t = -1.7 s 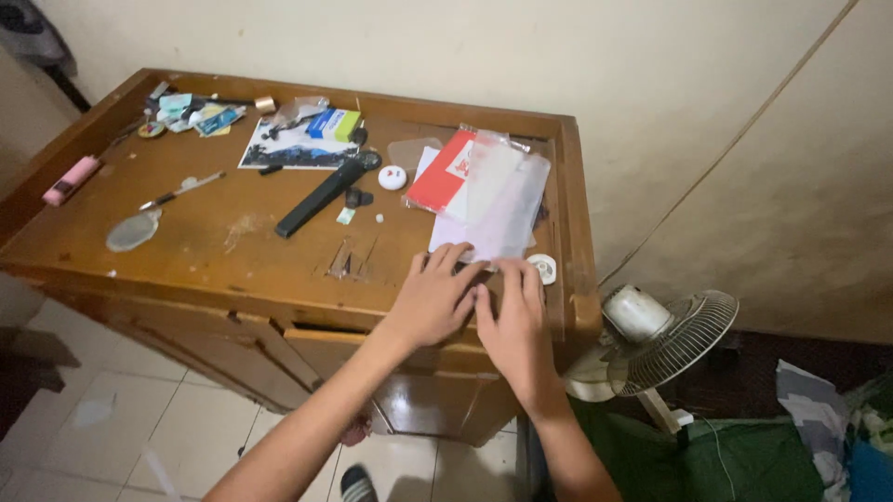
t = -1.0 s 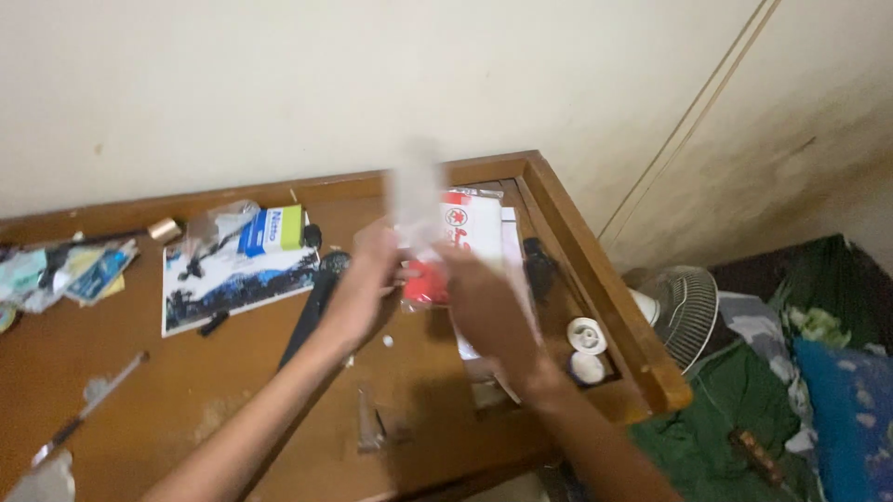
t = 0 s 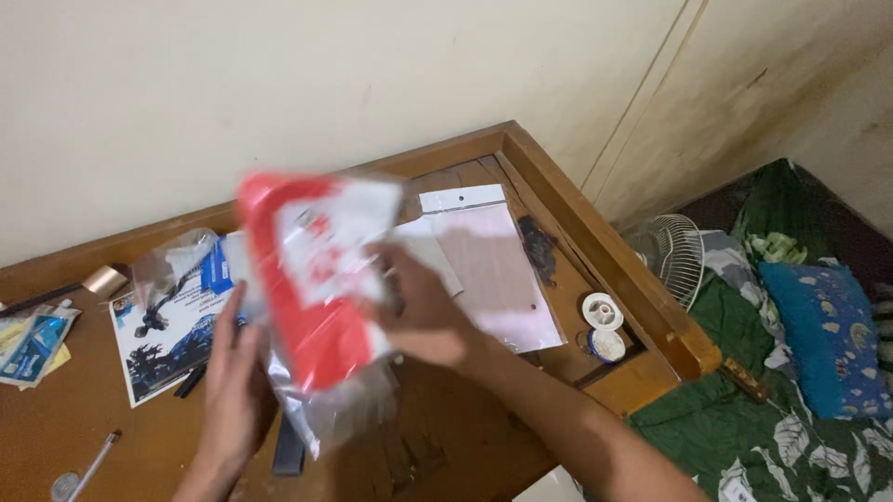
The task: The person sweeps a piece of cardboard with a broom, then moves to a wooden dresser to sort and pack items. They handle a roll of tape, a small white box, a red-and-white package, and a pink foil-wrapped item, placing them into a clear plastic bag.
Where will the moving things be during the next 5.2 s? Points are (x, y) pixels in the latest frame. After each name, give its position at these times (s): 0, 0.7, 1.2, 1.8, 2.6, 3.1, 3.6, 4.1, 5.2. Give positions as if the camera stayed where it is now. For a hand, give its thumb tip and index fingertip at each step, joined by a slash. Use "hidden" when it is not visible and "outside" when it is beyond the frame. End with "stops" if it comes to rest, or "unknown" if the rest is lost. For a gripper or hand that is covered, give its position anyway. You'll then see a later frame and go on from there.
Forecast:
clear plastic zip bag: (332, 402) (329, 429) (311, 440) (306, 452) (310, 449) (299, 459) (307, 459) (303, 450) (315, 449)
red-and-white package: (321, 272) (276, 320) (290, 414) (284, 420) (282, 405) (271, 414) (274, 411) (280, 329) (254, 431)
pink foil curtain package: (491, 272) (462, 239) (286, 303) (273, 321) (299, 291) (305, 301) (317, 303) (380, 211) (267, 334)
folded white paper: (430, 251) (430, 251) (341, 246) (338, 243) hidden hidden hidden hidden (434, 303)
left hand: (258, 335)/(233, 285) (268, 332)/(172, 289) (239, 328)/(251, 313) (237, 329)/(240, 316) (301, 323)/(294, 312) (305, 328)/(300, 325) (304, 332)/(305, 325) (278, 321)/(227, 281) (272, 316)/(248, 304)
right hand: (359, 302)/(366, 269) (439, 225)/(455, 258) (260, 359)/(254, 324) (355, 315)/(360, 296) (375, 299)/(365, 270) (369, 317)/(359, 279) (379, 304)/(370, 272) (419, 227)/(422, 227) (407, 289)/(434, 255)

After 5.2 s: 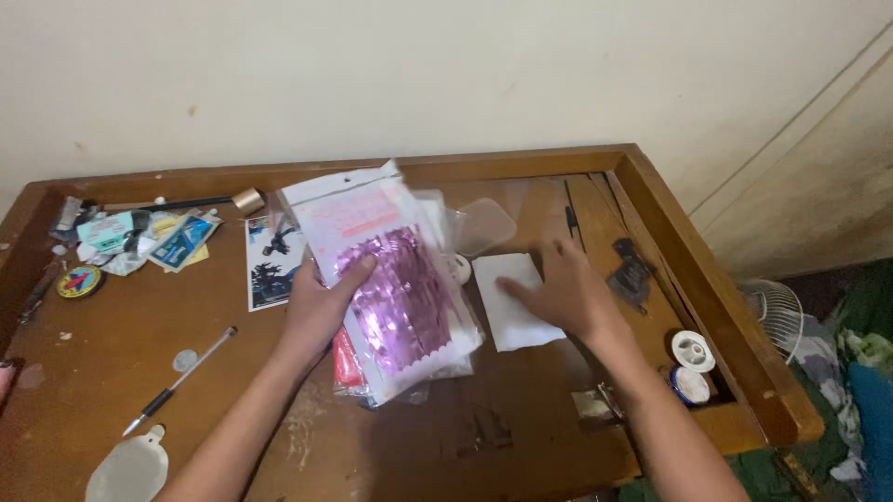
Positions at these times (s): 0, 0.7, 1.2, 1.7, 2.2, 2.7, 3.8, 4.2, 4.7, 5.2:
red-and-white package: (347, 363) (352, 269) stops
pink foil curtain package: (384, 279) (426, 317) (428, 330) stops
folded white paper: (513, 300) (500, 232) (426, 254) (450, 294) (428, 280) (455, 296) (437, 317) (355, 290) (360, 291) (448, 286)
left hand: (381, 267)/(358, 253) (409, 294)/(373, 227) (373, 268)/(378, 264) (414, 316)/(396, 326) (424, 324)/(417, 334) (440, 355)/(424, 267) (434, 332)/(461, 313) (383, 295)/(370, 265) (398, 310)/(355, 265) (436, 317)/(431, 291)
right hand: (498, 278)/(527, 254) (541, 224)/(548, 221) (487, 249)/(473, 261) (434, 327)/(472, 271) (440, 324)/(452, 294) (480, 303)/(495, 322) (447, 361)/(441, 395) (465, 375)/(440, 335) (454, 329)/(454, 303) (463, 292)/(467, 277)

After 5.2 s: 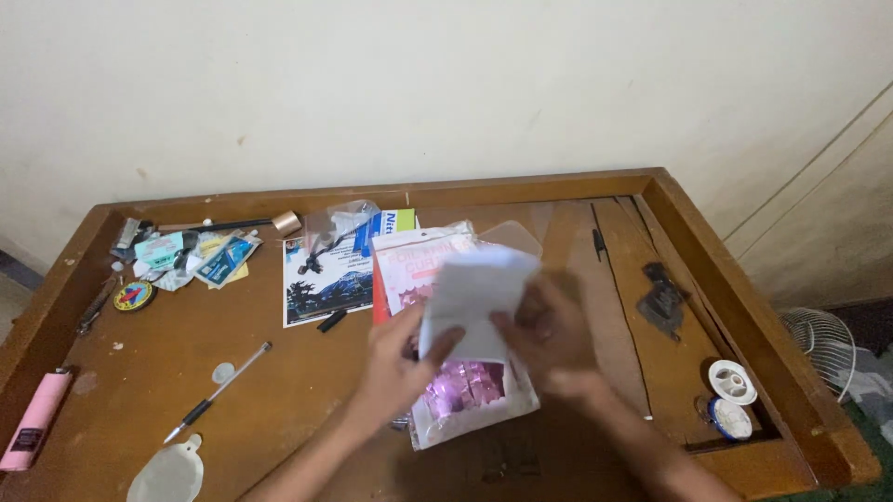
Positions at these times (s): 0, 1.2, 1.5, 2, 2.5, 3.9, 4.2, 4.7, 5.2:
clear plastic zip bag: hidden hidden hidden hidden (470, 344) (452, 312) (448, 309) (409, 307) (332, 351)
red-and-white package: (380, 296) (380, 296) (380, 296) (375, 306) (375, 314) hidden hidden hidden hidden
pink foil curtain package: (460, 374) (448, 325) (447, 336) (450, 320) (505, 238) (348, 414) (339, 415) (359, 400) (385, 417)
folded white paper: (474, 304) outside outside stops
left hand: (462, 334)/(458, 309) outside outside (407, 375)/(370, 336) (346, 390)/(311, 344) (300, 393)/(286, 386) (279, 399)/(269, 388) (274, 382)/(288, 367) (337, 386)/(305, 376)
right hand: (490, 311)/(494, 296) (459, 344)/(457, 302) (450, 338)/(467, 299) (471, 291)/(491, 258) (540, 238)/(515, 229) (448, 332)/(486, 282) (446, 339)/(479, 279) (430, 410)/(427, 361) (441, 355)/(432, 343)

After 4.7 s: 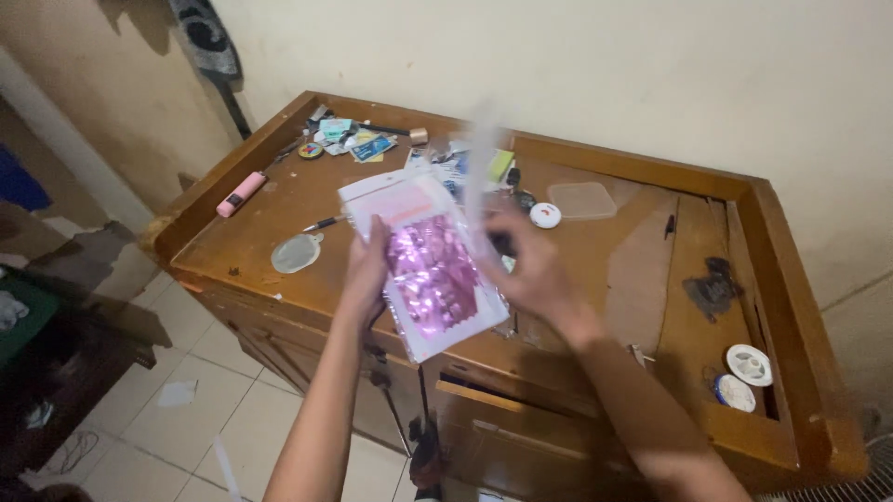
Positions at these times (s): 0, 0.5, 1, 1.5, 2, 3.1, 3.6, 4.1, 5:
clear plastic zip bag: (481, 181) (421, 196) (532, 157) (430, 369) (275, 486) outside outside outside (343, 463)
pink foil curtain package: (423, 265) (437, 279) (444, 273) (432, 269) stops
left hand: (377, 211)/(385, 223) (415, 226)/(395, 226) (409, 217)/(369, 194) (408, 426)/(415, 371) outside outside outside outside/(283, 474) (350, 489)/(345, 501)
right hand: (470, 264)/(480, 227) (492, 231)/(489, 223) (542, 190)/(552, 169) (445, 418)/(447, 372) outside outside outside outside (354, 457)/(359, 459)

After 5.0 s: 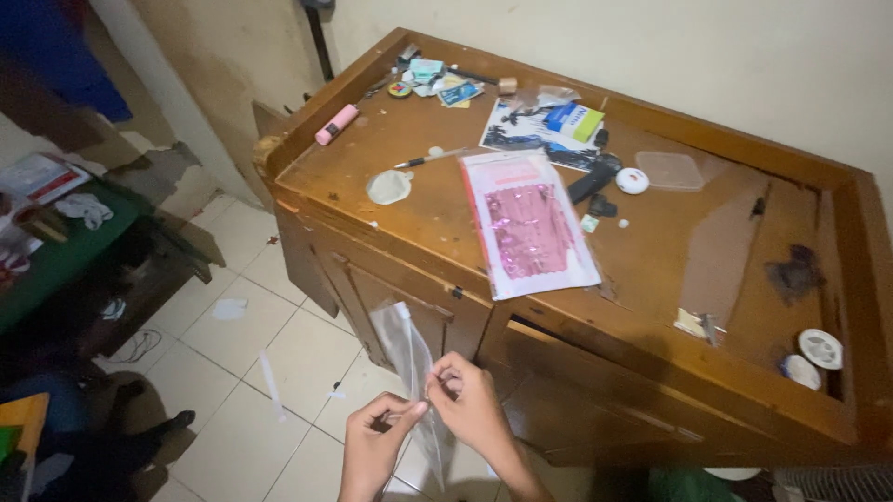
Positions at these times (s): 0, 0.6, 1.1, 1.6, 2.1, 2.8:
clear plastic zip bag: (414, 383) (389, 350) (372, 370) (368, 341) (353, 315) (354, 329)
pink foil curtain package: (529, 226) (529, 226) (529, 226) (529, 226) (497, 206) (485, 205)
left hand: (420, 406)/(416, 415) (339, 349)/(356, 303) (357, 342)/(376, 292) (348, 304)/(362, 311) (325, 271)/(346, 279) (324, 269)/(343, 285)
right hand: (428, 379)/(433, 381) (445, 332)/(446, 334) (371, 331)/(370, 332) (379, 290)/(388, 287) (507, 235)/(568, 250) (513, 229)/(535, 234)

